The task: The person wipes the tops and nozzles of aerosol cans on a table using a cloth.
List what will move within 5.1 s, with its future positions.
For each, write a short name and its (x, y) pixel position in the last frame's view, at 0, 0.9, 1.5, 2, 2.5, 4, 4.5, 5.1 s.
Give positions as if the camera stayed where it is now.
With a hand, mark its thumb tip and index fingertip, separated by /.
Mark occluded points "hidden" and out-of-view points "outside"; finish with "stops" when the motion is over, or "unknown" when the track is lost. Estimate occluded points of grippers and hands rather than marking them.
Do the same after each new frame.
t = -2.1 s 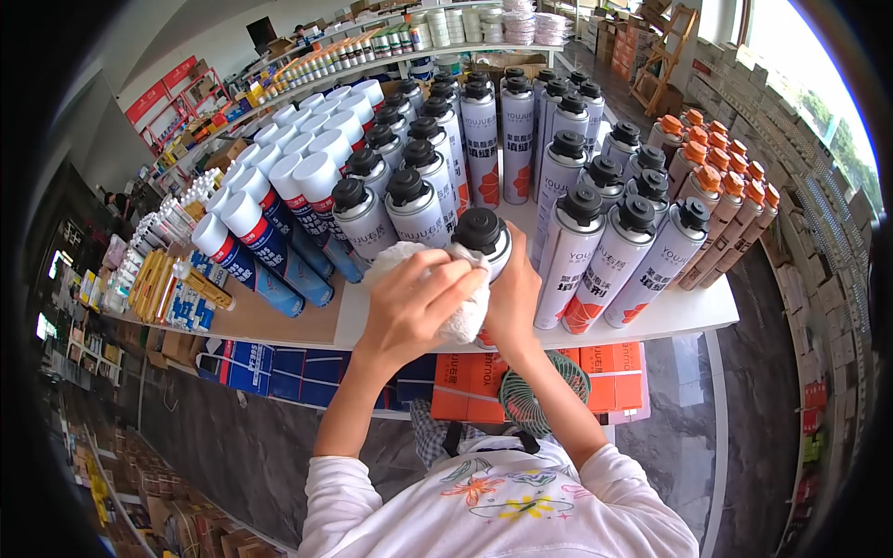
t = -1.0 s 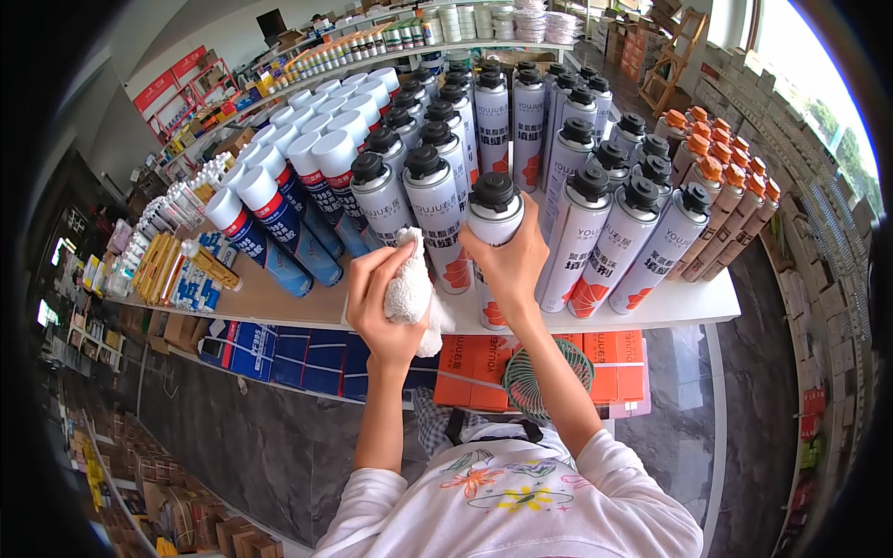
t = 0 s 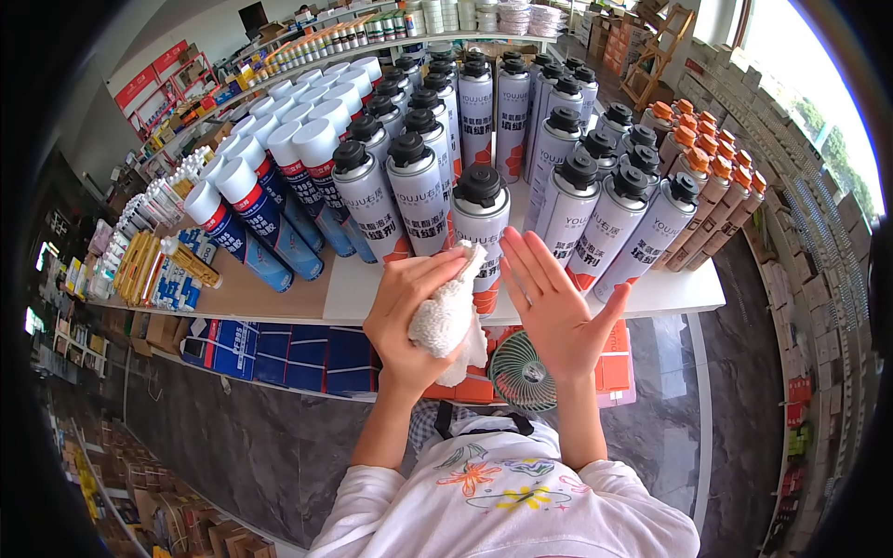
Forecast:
white cloth: (446, 315) (503, 328) (445, 344) (411, 264) (442, 233) (455, 230) (461, 224) (443, 218)
left hand: (461, 303)/(462, 260) (523, 332)/(535, 289) (458, 343)/(463, 302) (423, 254)/(425, 211) (465, 246)/(492, 203) (451, 233)/(469, 191) (448, 220)/(465, 183) (438, 217)/(450, 181)
right hand: (635, 283)/(526, 233) (599, 289)/(523, 224) (500, 305)/(517, 252) (535, 193)/(525, 160) (487, 175)/(477, 162) (486, 182)/(471, 170) (481, 171)/(472, 161) (469, 168)/(463, 160)

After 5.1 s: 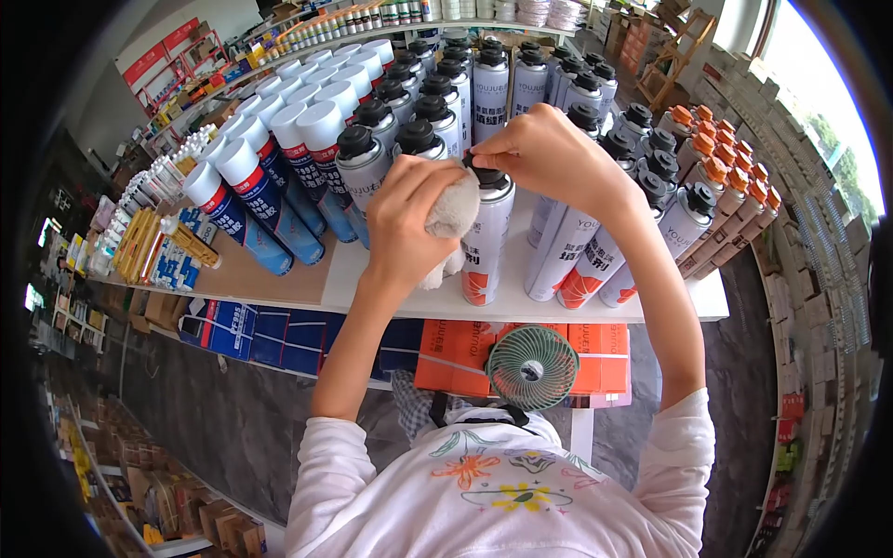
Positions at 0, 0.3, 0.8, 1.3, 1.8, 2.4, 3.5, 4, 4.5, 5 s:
white cloth: (451, 213) (447, 214) (441, 219) (411, 226) (437, 218) (446, 214) (443, 238) (451, 222) (453, 221) (463, 236)
left hand: (445, 211)/(460, 175) (455, 207)/(464, 173) (453, 208)/(461, 176) (426, 207)/(430, 173) (441, 229)/(472, 190) (449, 210)/(457, 164) (447, 230)/(460, 187) (459, 213)/(468, 173) (463, 206)/(467, 169) (460, 232)/(480, 188)
right hand: (481, 162)/(475, 153) (493, 164)/(482, 155) (495, 161)/(477, 157) (486, 162)/(474, 150) (485, 158)/(477, 148) (479, 159)/(486, 159) (484, 149)/(478, 138) (492, 153)/(490, 148) (498, 168)/(505, 153) (494, 168)/(483, 154)

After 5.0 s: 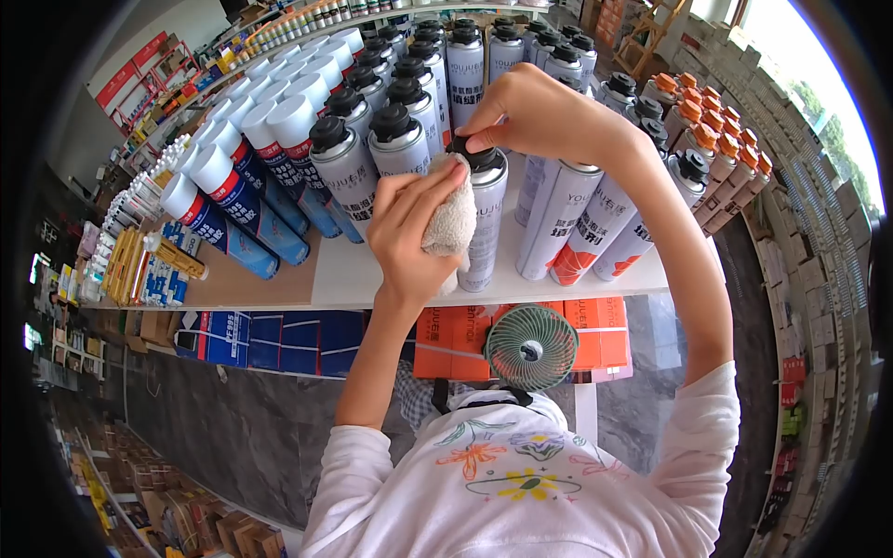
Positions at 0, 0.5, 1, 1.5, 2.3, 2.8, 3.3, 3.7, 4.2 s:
white cloth: (448, 220) (452, 223) (439, 216) (442, 233) (457, 212) (445, 216) (433, 242) (455, 220) (409, 227)
pale lavender aerosol can with black cap: (480, 223) (480, 223) (469, 223) (469, 226) (475, 226) (469, 231) (472, 229) (473, 228) (461, 227)
left hand: (445, 216)/(462, 168) (447, 223)/(463, 176) (434, 220)/(448, 165) (457, 225)/(475, 192) (453, 216)/(472, 166) (442, 217)/(465, 161) (447, 231)/(462, 188) (456, 230)/(475, 173) (414, 207)/(416, 164)
right hand: (475, 146)/(462, 133) (471, 143)/(460, 132) (458, 137)/(455, 132) (459, 142)/(455, 135) (468, 143)/(460, 136) (464, 146)/(454, 135) (457, 143)/(457, 138) (466, 138)/(468, 131) (455, 143)/(461, 138)

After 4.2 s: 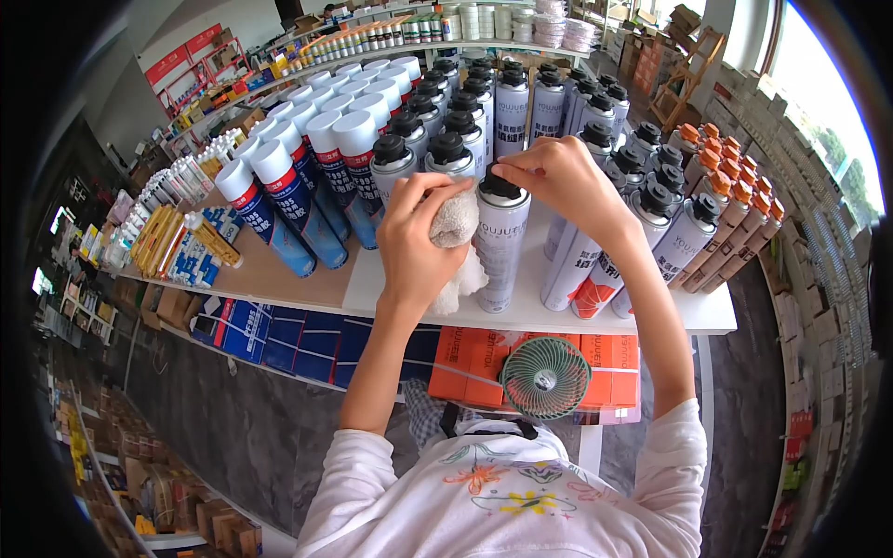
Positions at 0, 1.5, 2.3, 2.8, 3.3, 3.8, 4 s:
white cloth: (456, 237) (478, 220) (442, 236) (452, 237) (479, 226) (500, 227) (496, 222)
pale lavender aerosol can with black cap: (500, 244) (505, 241) (498, 243) (503, 239) (519, 239) stops
left hand: (462, 221)/(469, 184) (480, 220)/(491, 184) (450, 217)/(452, 191) (461, 223)/(464, 193) (482, 221)/(496, 188) (504, 227)/(521, 198) (505, 225)/(527, 199)
right hand: (503, 172)/(507, 168) (500, 174)/(505, 173) (501, 171)/(511, 171) (513, 176)/(508, 165) (524, 177)/(526, 162) (528, 180)/(520, 168) (526, 178)/(516, 168)

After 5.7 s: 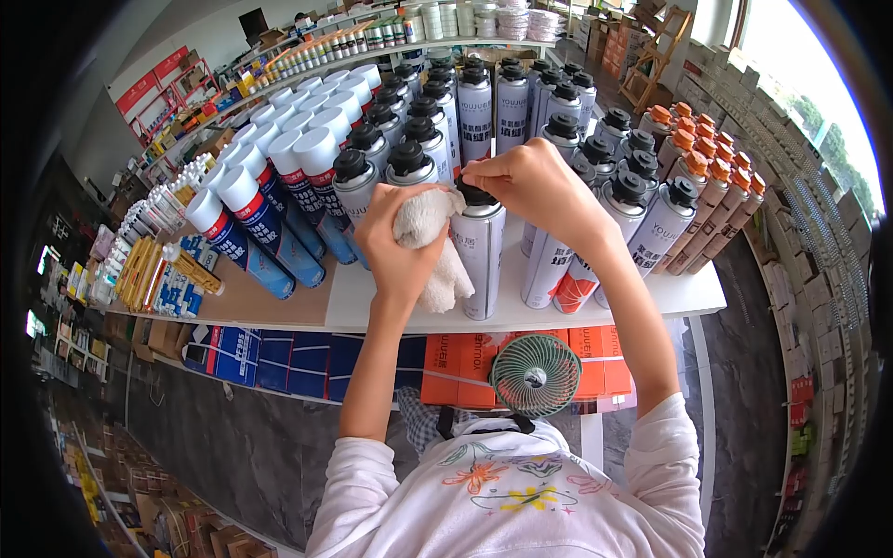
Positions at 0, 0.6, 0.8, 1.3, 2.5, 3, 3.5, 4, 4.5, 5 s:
white cloth: (430, 237) (434, 232) (461, 254) (466, 278) (461, 246) (449, 317) (454, 337) (462, 323) (429, 327) (431, 267)
left hand: (444, 218)/(437, 191) (445, 215)/(454, 185) (478, 255)/(487, 230) (472, 274)/(481, 250) (496, 248)/(503, 228) (463, 304)/(470, 275) (465, 335)/(467, 257) (489, 354)/(447, 313) (435, 320)/(415, 301) (435, 277)/(411, 255)
right hand: (479, 181)/(468, 177) (478, 182)/(469, 176) (479, 183)/(474, 175) (466, 181)/(467, 179) (468, 174)/(488, 183) (471, 175)/(488, 164) (461, 372)/(482, 282) (472, 350)/(478, 331) (491, 231)/(477, 192) (477, 219)/(458, 179)

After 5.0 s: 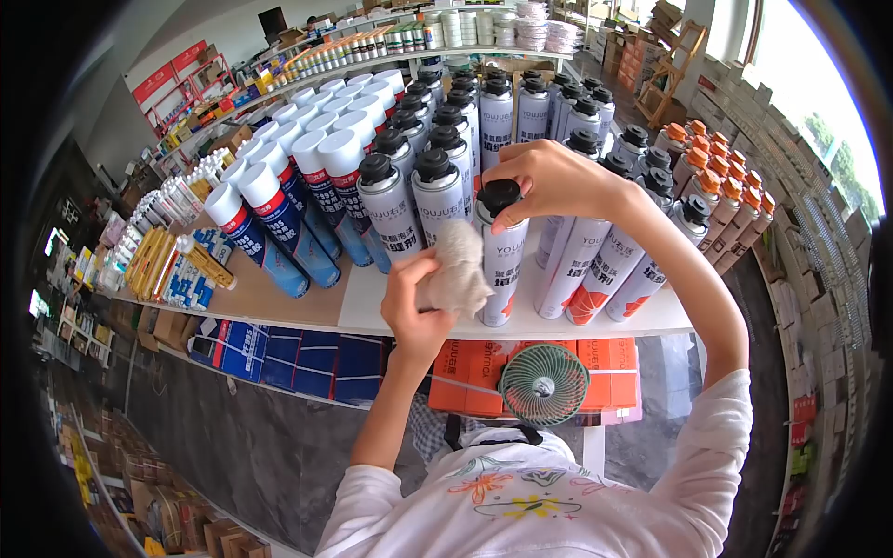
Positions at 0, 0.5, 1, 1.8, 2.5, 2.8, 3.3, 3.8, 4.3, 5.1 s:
white cloth: (453, 273) (492, 297) (504, 299) (505, 270) (505, 255) (499, 303) (490, 286) (505, 265) (508, 260) (489, 285)
pale lavender aerosol can with black cap: (501, 257) (506, 246) (507, 249) (513, 243) (515, 245) (514, 245) (514, 244) (520, 246) (511, 249) (498, 240)
left hand: (456, 283)/(436, 261) (496, 308)/(505, 292) (510, 308)/(520, 299) (486, 276)/(501, 260) (502, 256)/(499, 243) (483, 306)/(496, 291) (483, 291)/(482, 274) (497, 275)/(515, 256) (521, 269)/(531, 252) (486, 293)/(498, 281)
right hand: (501, 229)/(483, 189) (501, 216)/(500, 173) (495, 213)/(531, 188) (488, 195)/(537, 186) (508, 182)/(505, 191) (515, 181)/(490, 187) (524, 206)/(497, 166) (527, 212)/(512, 167) (505, 204)/(514, 173) (497, 205)/(516, 175)

